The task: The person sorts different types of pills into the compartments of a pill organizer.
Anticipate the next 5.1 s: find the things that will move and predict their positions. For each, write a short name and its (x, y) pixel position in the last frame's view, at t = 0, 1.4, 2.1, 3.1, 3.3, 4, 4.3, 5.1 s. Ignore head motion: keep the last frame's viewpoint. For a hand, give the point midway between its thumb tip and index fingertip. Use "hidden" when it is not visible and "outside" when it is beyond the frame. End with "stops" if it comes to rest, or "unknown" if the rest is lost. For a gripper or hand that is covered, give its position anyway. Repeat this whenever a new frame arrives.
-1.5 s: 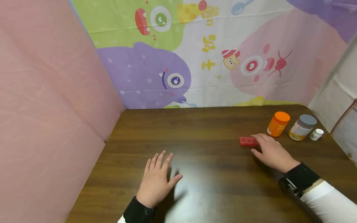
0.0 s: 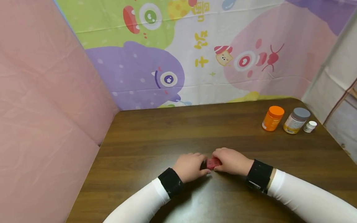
orange pill bottle: (272, 120) (272, 120) (272, 120) (272, 120) (268, 123) (267, 122) (261, 126) (217, 176)
orange bottle cap: (276, 111) (276, 111) (276, 111) (276, 111) (271, 111) (271, 111) (266, 116) (217, 164)
left hand: (205, 163) (203, 151) (204, 151) (186, 163) (185, 165) unknown
right hand: (210, 163) (211, 162) (211, 162) (247, 120) (260, 109) (264, 111) (258, 115) (209, 163)

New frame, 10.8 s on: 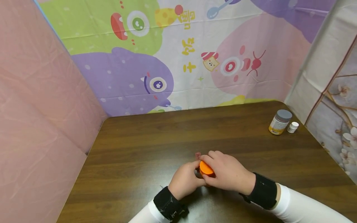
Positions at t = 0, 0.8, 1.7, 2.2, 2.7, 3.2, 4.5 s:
orange pill bottle: (206, 175) (208, 174) (208, 174) (208, 174) (195, 169) (189, 160) (191, 159)
orange bottle cap: (206, 168) (231, 163) (233, 174) stops
left hand: (206, 170) (208, 169) (208, 169) (209, 169) (197, 164) (190, 158) (190, 156)
right hand: (199, 166) (224, 162) (225, 170) (223, 163) (224, 157) (225, 156) (227, 159)

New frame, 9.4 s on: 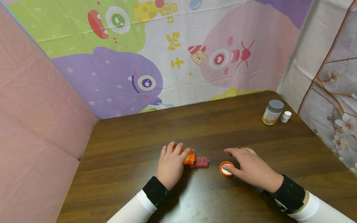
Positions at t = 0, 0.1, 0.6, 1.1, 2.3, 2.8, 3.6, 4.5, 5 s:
orange pill bottle: (187, 157) (187, 157) (187, 158) (187, 157) (187, 158) (185, 158) (197, 177) (203, 178) (202, 180)
orange bottle cap: (227, 169) (227, 169) (227, 169) (227, 169) (227, 169) (227, 169) (226, 169) (222, 165) (203, 170)
left hand: (184, 152) (184, 152) (183, 152) (183, 152) (183, 152) (182, 155) (198, 172) (203, 175) (203, 175)

